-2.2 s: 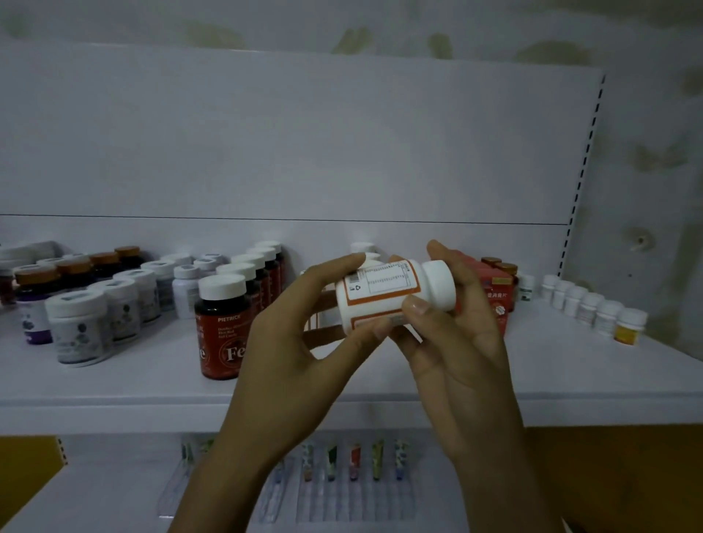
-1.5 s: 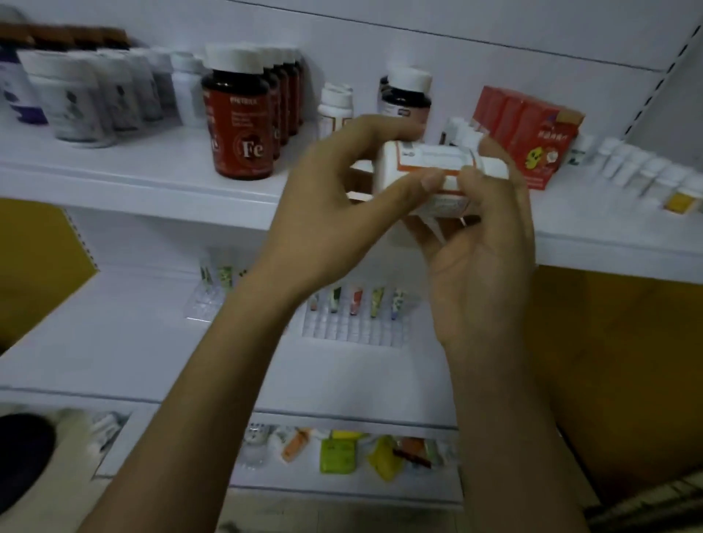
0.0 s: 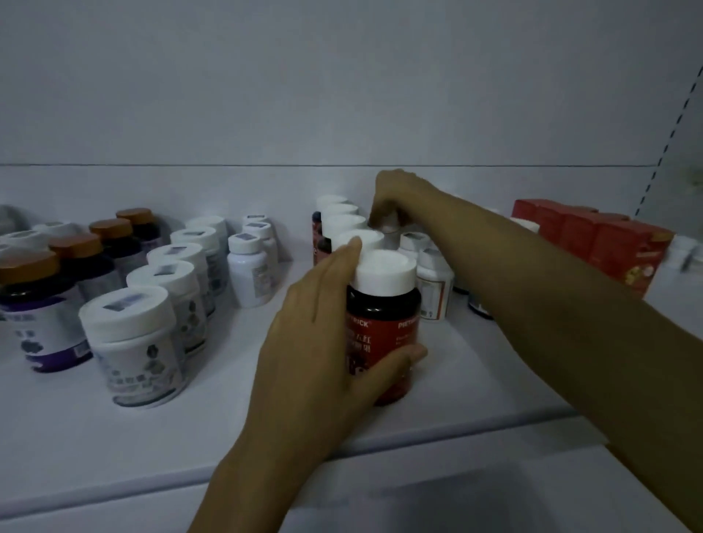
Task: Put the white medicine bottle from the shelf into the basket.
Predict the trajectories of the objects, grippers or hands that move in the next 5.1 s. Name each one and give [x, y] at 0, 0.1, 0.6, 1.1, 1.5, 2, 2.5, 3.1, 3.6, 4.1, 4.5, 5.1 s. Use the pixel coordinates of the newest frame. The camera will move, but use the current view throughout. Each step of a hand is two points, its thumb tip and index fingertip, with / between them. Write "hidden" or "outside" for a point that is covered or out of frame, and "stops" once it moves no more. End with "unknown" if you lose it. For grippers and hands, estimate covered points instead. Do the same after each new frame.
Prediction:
red Fe bottle with white cap: [382, 327] [382, 327] [383, 329] [388, 332] [387, 339] [406, 355] [388, 390] outside hidden hidden hidden outside
left hand: [429, 353]/[368, 234] [422, 353]/[365, 238] [425, 362]/[351, 237] [412, 405]/[354, 334] [404, 385]/[384, 348] [393, 416]/[389, 351] [379, 422]/[371, 341] outside unknown
right hand: [369, 228]/[384, 204] [369, 231]/[383, 210] [415, 169]/[418, 177] [396, 374]/[413, 305] [407, 357]/[397, 308] [449, 336]/[409, 303] [411, 369]/[397, 300] outside/[594, 493] unknown

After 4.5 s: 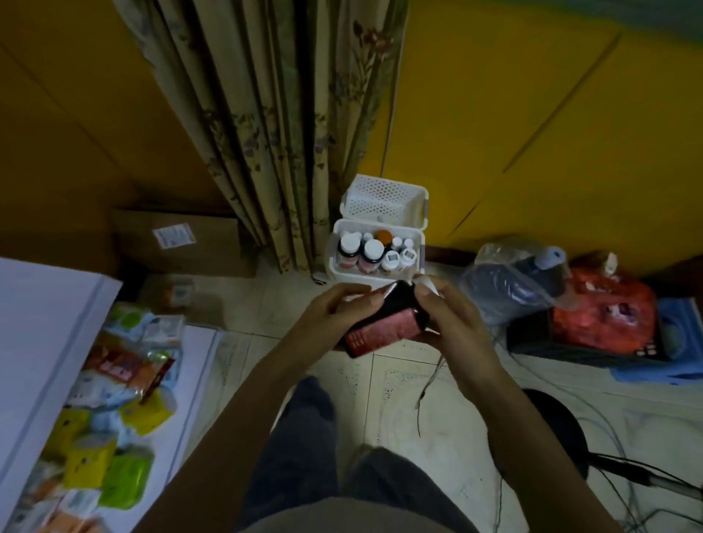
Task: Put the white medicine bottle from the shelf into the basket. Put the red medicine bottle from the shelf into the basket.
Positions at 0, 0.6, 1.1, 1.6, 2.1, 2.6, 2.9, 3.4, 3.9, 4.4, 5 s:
red Fe bottle with white cap: [387, 319] [415, 251] [410, 245] [408, 257] [411, 231] hidden hidden hidden hidden hidden hidden
left hand: [389, 296]/[381, 287] [383, 256]/[376, 253] [403, 254]/[397, 258] [401, 256]/[397, 252] [337, 268]/[314, 232] outside unknown
right hand: [418, 288]/[406, 279] [414, 258]/[431, 249] [402, 252]/[415, 242] [400, 272]/[409, 249] [330, 260]/[321, 203] outside unknown

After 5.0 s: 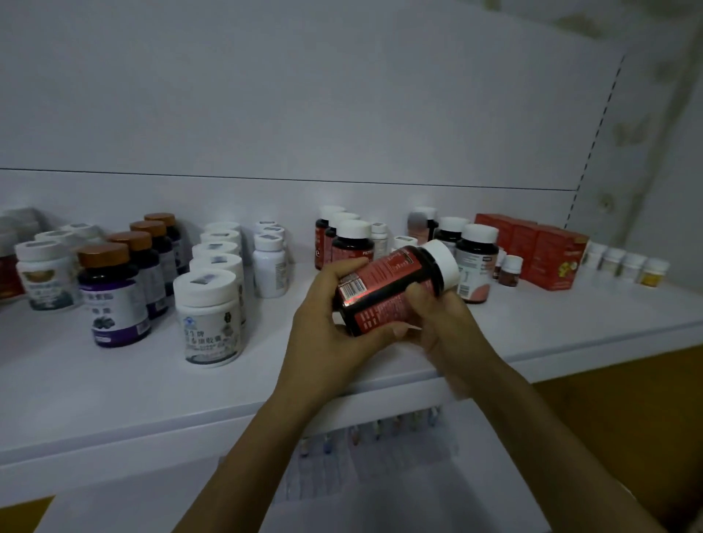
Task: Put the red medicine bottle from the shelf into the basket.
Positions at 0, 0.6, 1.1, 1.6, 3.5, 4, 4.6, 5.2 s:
red Fe bottle with white cap: [351, 244] [351, 244] [351, 244] [351, 244] hidden hidden [374, 250] [363, 239]
left hand: [414, 330]/[372, 266] [403, 332]/[356, 287] [373, 309]/[370, 276] [406, 328]/[387, 268] unknown
right hand: [406, 288]/[390, 264] [392, 295]/[411, 256] [401, 282]/[408, 264] [384, 288]/[399, 262] unknown

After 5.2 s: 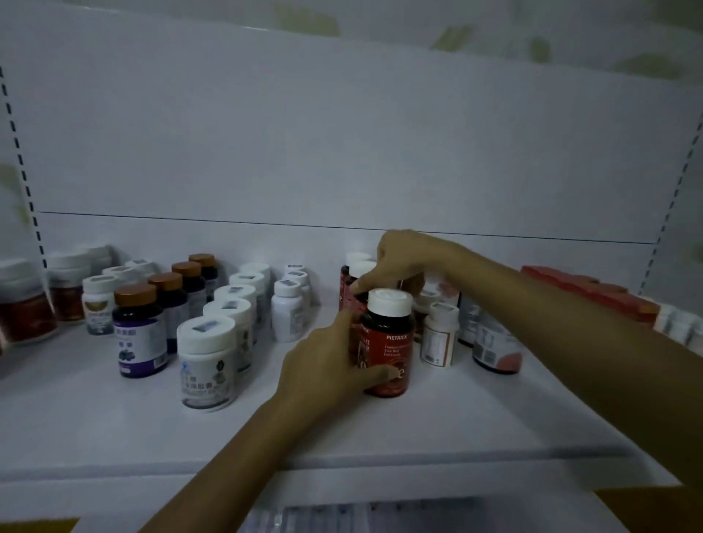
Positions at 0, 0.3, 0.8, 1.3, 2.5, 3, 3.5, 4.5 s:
red Fe bottle with white cap: hidden hidden hidden hidden [353, 236] [334, 208] [368, 210] [371, 263]
left hand: [399, 367]/[367, 314] [391, 362]/[363, 305] [356, 246]/[354, 246] [356, 262]/[346, 249] [345, 252]/[306, 225] [341, 244]/[297, 202] [358, 258]/[319, 207] [334, 291]/[362, 274]
right hand: [350, 288]/[386, 279] [351, 286]/[387, 280] [344, 266]/[383, 262] [348, 267]/[386, 271] [350, 199]/[370, 203] [344, 189]/[343, 160] [393, 195]/[389, 162] [361, 259]/[361, 250]

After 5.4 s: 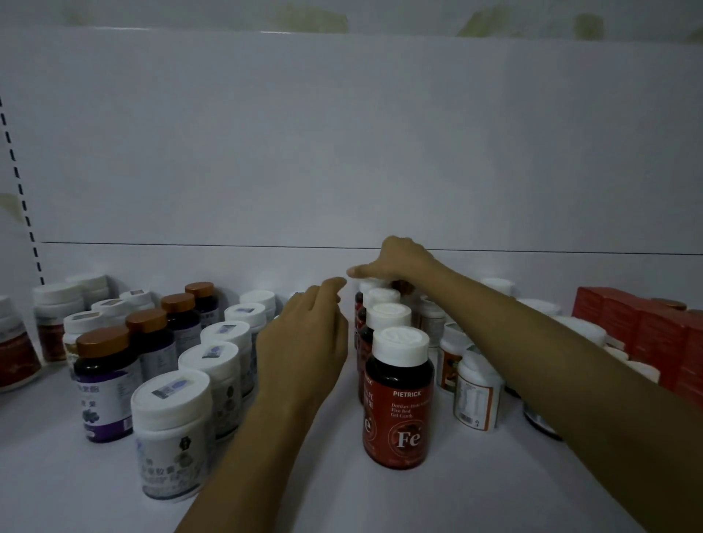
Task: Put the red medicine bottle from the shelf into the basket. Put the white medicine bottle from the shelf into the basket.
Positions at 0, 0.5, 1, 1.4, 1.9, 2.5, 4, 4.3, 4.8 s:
red Fe bottle with white cap: [368, 289] [349, 232] [375, 248] [380, 230] [385, 235] [379, 282] [364, 292] stops
left hand: [334, 308]/[340, 282] [341, 281]/[303, 225] [370, 302]/[340, 251] [362, 288]/[326, 231] [340, 320]/[363, 282] [349, 330]/[373, 305] [324, 291]/[345, 279] [248, 267]/[277, 265] [216, 253]/[239, 245]
right hand: [346, 271]/[384, 269] [390, 201]/[384, 195] [403, 234]/[398, 186] [415, 211]/[411, 169] [378, 211]/[385, 192] [366, 281]/[376, 280] [403, 337]/[413, 288] [297, 291]/[294, 262] [270, 324]/[318, 286]

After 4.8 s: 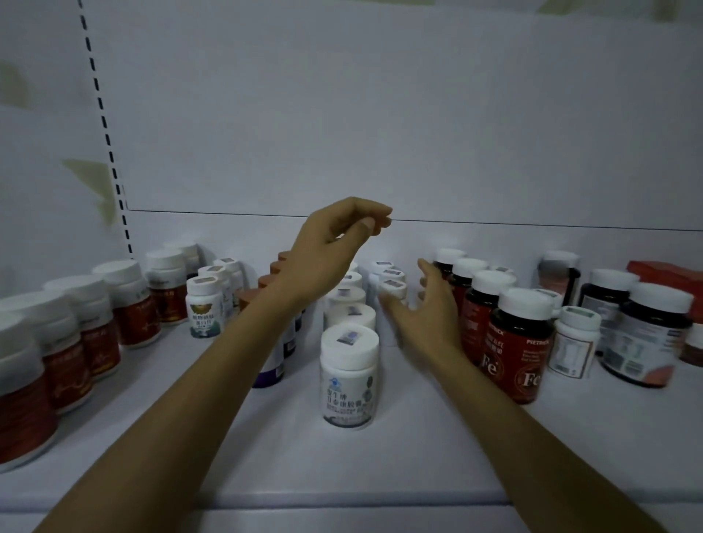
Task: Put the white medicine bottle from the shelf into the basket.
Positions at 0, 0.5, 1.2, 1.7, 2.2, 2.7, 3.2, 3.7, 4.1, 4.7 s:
small white bottle with blue label: [392, 308] [393, 241] [396, 223] [390, 229] [407, 292] [391, 316] [391, 316] [391, 316] [391, 316] hidden
small white bottle with blue label: [391, 276] [391, 276] [391, 276] [391, 276] [391, 276] [370, 285] [323, 220] [340, 225] hidden hidden
left hand: [366, 221]/[388, 215] [341, 219]/[357, 204] [384, 251]/[372, 202] [384, 261]/[374, 212] [370, 263]/[381, 260] [367, 251]/[377, 253] [381, 255]/[372, 200] [388, 274]/[385, 230] [389, 270]/[381, 220] unknown
right hand: [382, 288]/[418, 255] [408, 251]/[433, 228] [404, 245]/[424, 201] [395, 246]/[401, 223] [398, 295]/[413, 273] [378, 261]/[407, 237] [386, 224]/[403, 190] [415, 247]/[413, 241] [413, 276]/[429, 237] unknown

